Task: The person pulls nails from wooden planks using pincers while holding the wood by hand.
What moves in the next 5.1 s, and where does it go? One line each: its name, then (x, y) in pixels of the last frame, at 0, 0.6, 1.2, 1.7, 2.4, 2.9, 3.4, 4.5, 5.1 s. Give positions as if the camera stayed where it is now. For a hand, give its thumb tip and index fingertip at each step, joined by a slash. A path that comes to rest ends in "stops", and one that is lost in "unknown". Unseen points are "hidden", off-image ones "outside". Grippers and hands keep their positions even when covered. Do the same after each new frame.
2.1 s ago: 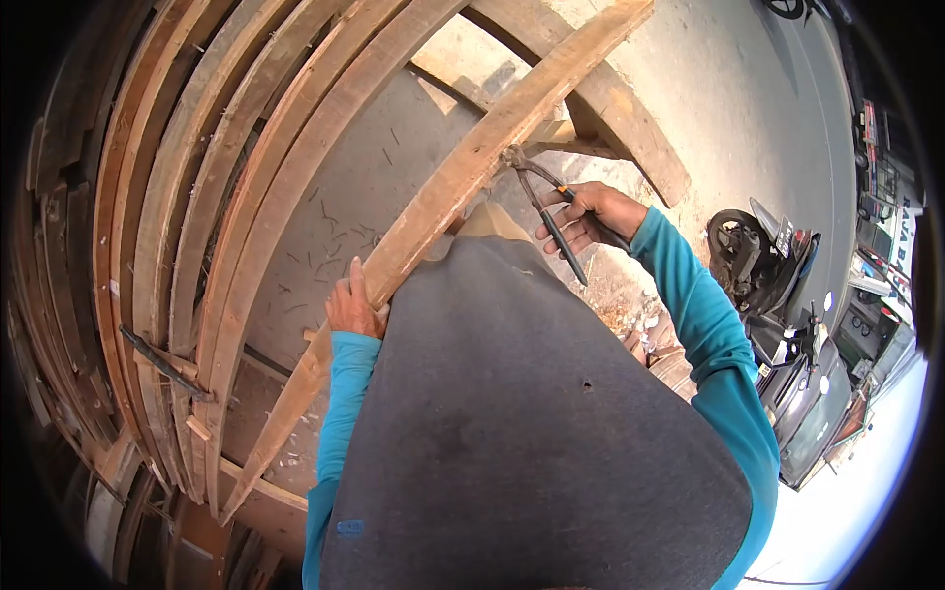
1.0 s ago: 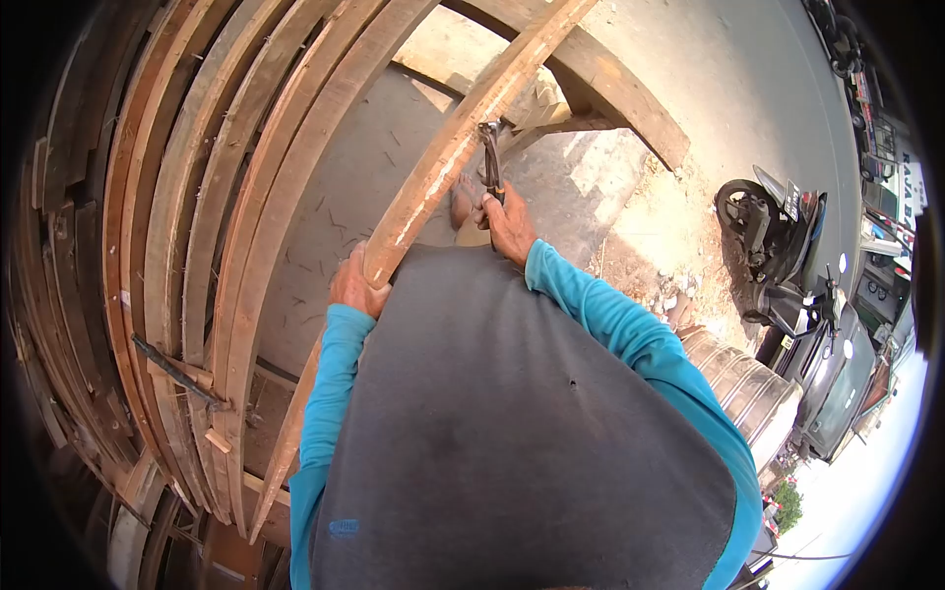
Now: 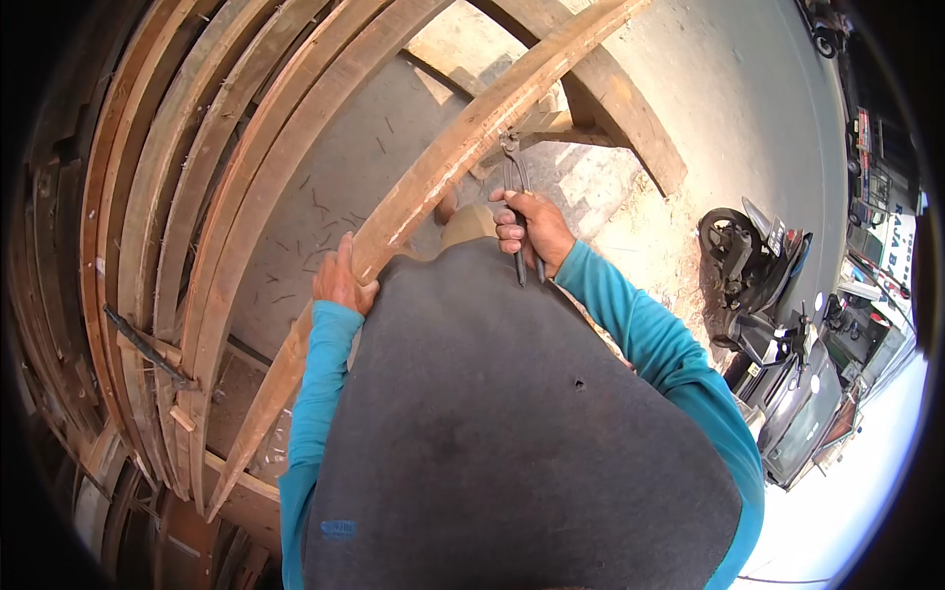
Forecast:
long light-brown wooden plank: (396, 218) (382, 239) (380, 237) (380, 238) (384, 238) (383, 240) (369, 255) (363, 236) (387, 201)
long-handled metal pincers: (521, 199) (472, 235) (519, 212) (508, 217) (539, 182) (560, 166) (523, 188) (455, 211) (499, 166)
left hand: (373, 285)/(348, 235) (362, 295)/(340, 244) (360, 300)/(336, 249) (361, 297)/(335, 246) (366, 303)/(337, 252) (366, 300)/(337, 253) (368, 302)/(336, 257) (353, 245)/(326, 211) (380, 223)/(357, 202)
right hand: (509, 196)/(498, 199) (471, 235)/(465, 226) (526, 220)/(511, 199) (499, 217)/(487, 213) (551, 191)/(530, 168) (573, 161)/(545, 159) (515, 187)/(508, 195) (458, 237)/(464, 229) (510, 188)/(512, 177)

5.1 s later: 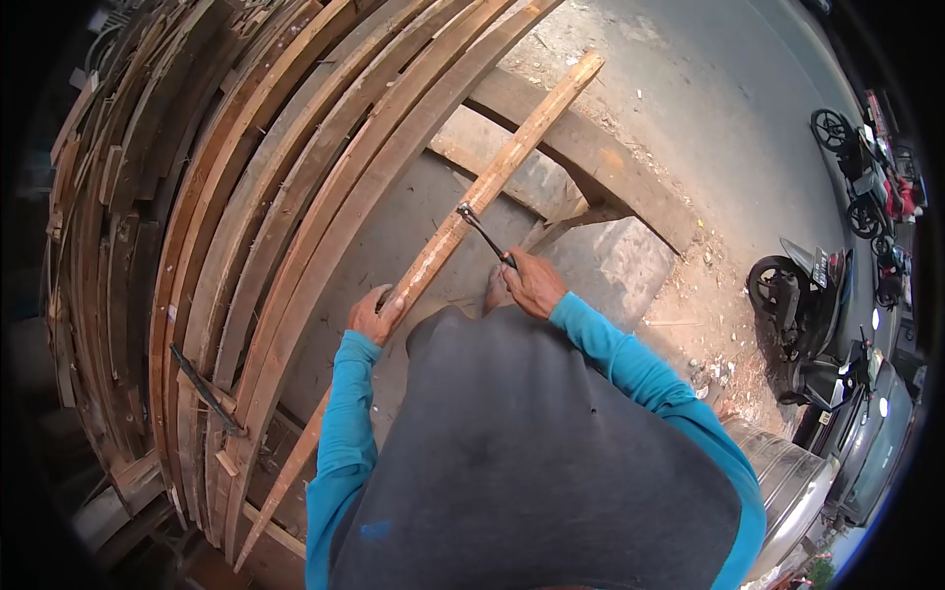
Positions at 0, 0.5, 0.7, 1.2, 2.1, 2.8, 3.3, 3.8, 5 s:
long light-brown wooden plank: (411, 285) (425, 282) (431, 288) stops
long-handled metal pincers: (496, 248) (539, 239) (549, 231) (550, 225) (507, 243) (559, 208) (562, 201) (504, 235) (516, 242)
left hand: (403, 300)/(388, 286) (424, 318)/(400, 297) (422, 322)/(398, 299) (424, 330)/(397, 295) (413, 332)/(397, 286) (415, 330)/(396, 285) (414, 331)/(395, 285) stops
right hand: (506, 265)/(509, 256) (549, 247)/(539, 251) (558, 237)/(548, 240) (557, 231)/(543, 246) (499, 254)/(498, 260) (575, 218)/(557, 215) (577, 200)/(562, 211) (499, 249)/(494, 249) (507, 235)/(504, 242)

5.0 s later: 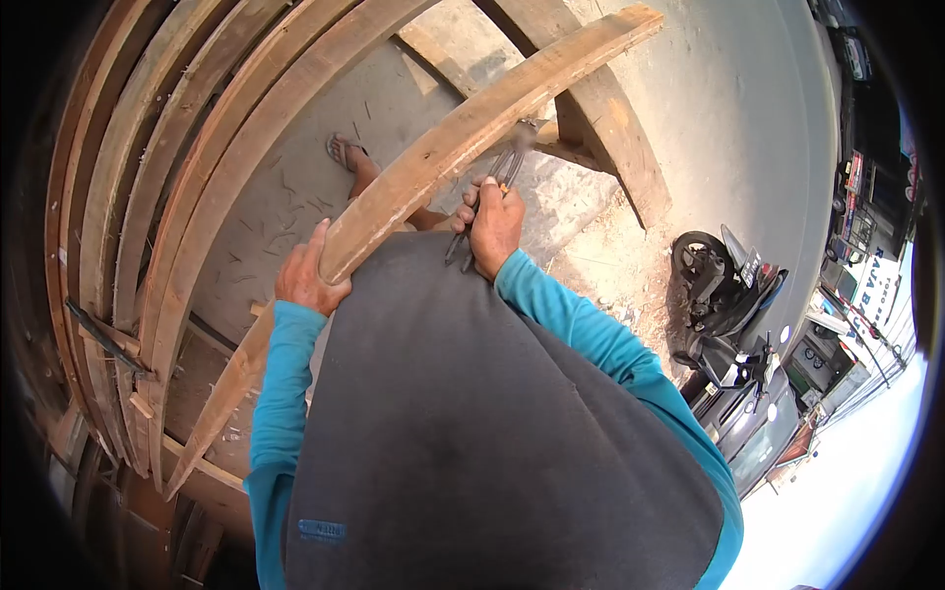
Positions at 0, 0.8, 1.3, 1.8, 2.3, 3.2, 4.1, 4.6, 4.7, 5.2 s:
long light-brown wooden plank: (366, 224) (365, 227) (367, 225) (360, 225) (365, 222) (326, 248) (370, 199) (365, 209) stops
long-handled metal pincers: (495, 189) (569, 177) (585, 153) (541, 175) (581, 159) (514, 205) (581, 152) (604, 125) stops
left hand: (341, 280)/(329, 219) (336, 284)/(321, 226) (333, 284)/(317, 224) (337, 279)/(321, 221) (336, 280)/(320, 222) (327, 289)/(318, 238) (343, 258)/(329, 199) stops
right hand: (486, 178)/(478, 183) (584, 196)/(559, 167) (586, 158)/(564, 161) (544, 190)/(524, 178) (594, 159)/(569, 153) (506, 213)/(496, 188) (592, 175)/(574, 155) (618, 139)/(595, 133) (620, 129)/(597, 123) (628, 125)/(603, 125)

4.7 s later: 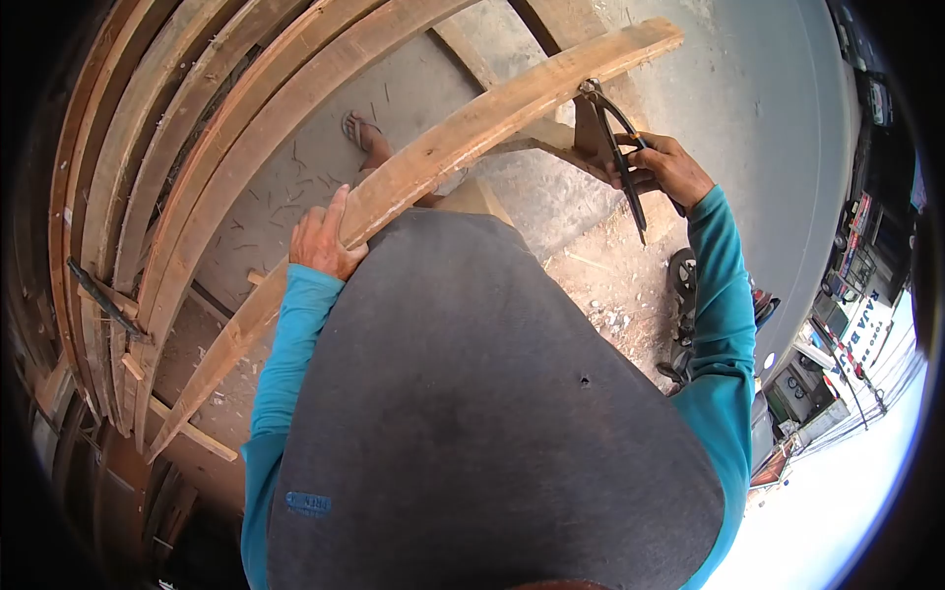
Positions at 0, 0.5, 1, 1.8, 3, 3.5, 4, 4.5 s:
long light-brown wooden plank: (381, 198) (381, 196) (386, 188) (379, 182) (378, 184) (383, 179) (379, 190) (368, 186)
long-handled metal pincers: (625, 145) (626, 146) (543, 152) (607, 137) (535, 156) (606, 145) (615, 142) (503, 157)
left hand: (357, 244)/(347, 186) (357, 245)/(346, 185) (351, 238)/(340, 178) (346, 246)/(332, 189) (342, 243)/(330, 185) (347, 246)/(332, 188) (353, 254)/(327, 197) (342, 245)/(322, 188)
right hand: (637, 156)/(616, 144) (645, 151)/(621, 146) (527, 149)/(521, 152) (618, 155)/(597, 133) (526, 167)/(516, 156) (615, 152)/(593, 133) (601, 137)/(591, 148) (499, 145)/(488, 146)

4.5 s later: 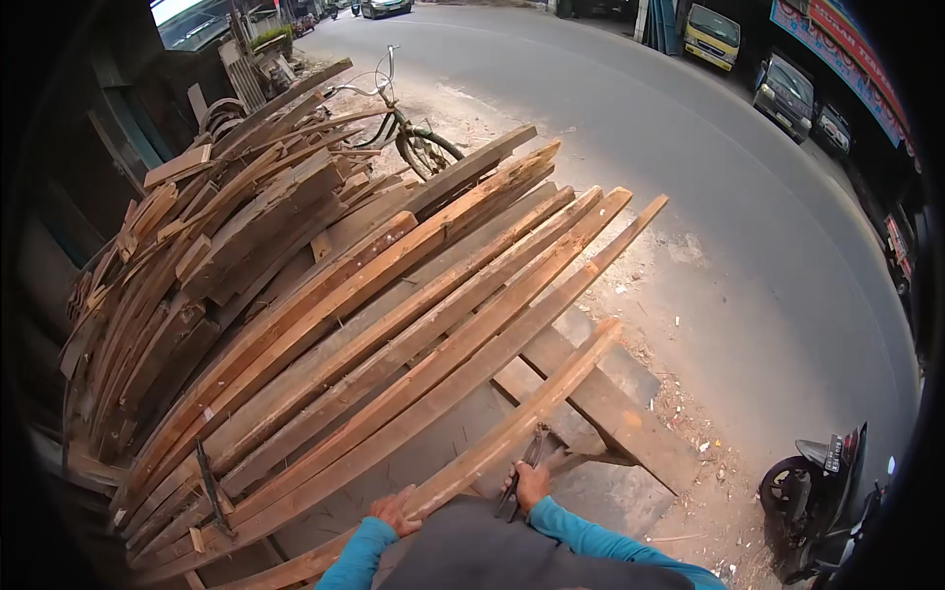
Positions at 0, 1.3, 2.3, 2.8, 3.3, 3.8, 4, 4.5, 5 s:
long light-brown wooden plank: (440, 490) (452, 465) (426, 481) (399, 505) (397, 517) (397, 521) (397, 519) (427, 524) (425, 520)
long-handled metal pincers: (524, 466) (589, 429) (592, 428) (506, 478) (445, 537) (444, 542) (433, 544) (391, 531) (457, 529)
left hand: (419, 523)/(409, 487) (443, 487)/(436, 463) (412, 484)/(405, 485) (393, 528)/(388, 506) (398, 533)/(383, 512) (400, 536)/(383, 518) (399, 537)/(384, 517) (407, 548)/(401, 531) (420, 541)/(413, 511)
right hand: (520, 459)/(514, 461) (589, 425)/(583, 428) (593, 422)/(585, 427) (510, 488)/(503, 482) (448, 551)/(447, 543) (445, 552)/(442, 542) (430, 553)/(425, 550) (391, 549)/(391, 538) (459, 545)/(464, 538)

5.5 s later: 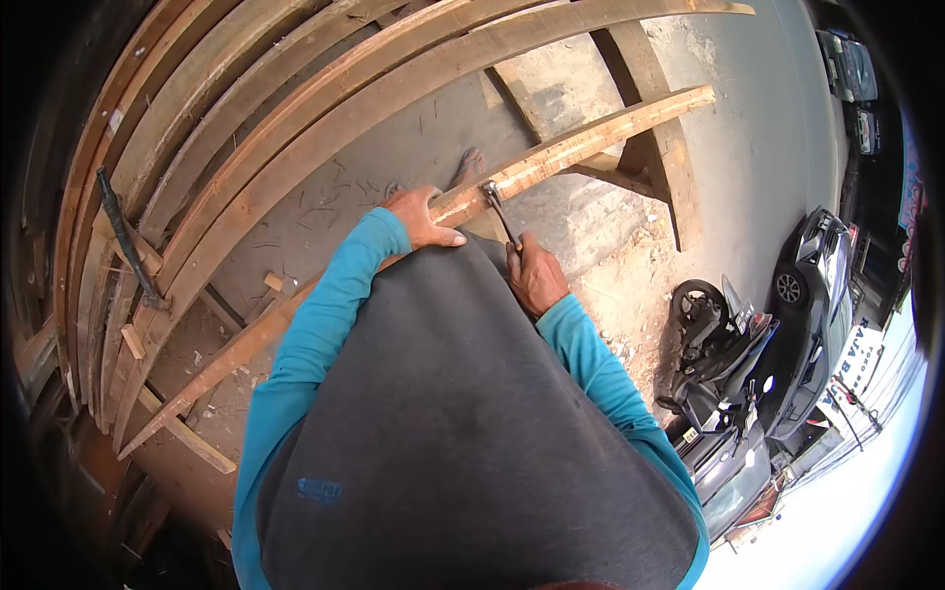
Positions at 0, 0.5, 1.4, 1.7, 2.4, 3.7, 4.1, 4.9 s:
long light-brown wooden plank: (458, 205) (462, 199) (546, 154) (549, 153) (548, 143) (541, 155) (540, 149) (540, 145)
long-handled metal pincers: (508, 229) (599, 210) (675, 155) (689, 150) (703, 143) (710, 142) (690, 136) (696, 143)
left hand: (454, 243)/(433, 198) (457, 231)/(435, 197) (542, 185)/(519, 155) (536, 188)/(516, 156) (526, 179)/(508, 144) (522, 183)/(506, 152) (520, 182)/(507, 149) (523, 175)/(502, 146)
right hand: (515, 247)/(520, 242) (591, 229)/(580, 228) (677, 172)/(667, 157) (696, 164)/(682, 152) (720, 154)/(698, 144) (723, 148)/(700, 143) (688, 141)/(677, 145) (708, 151)/(688, 145)

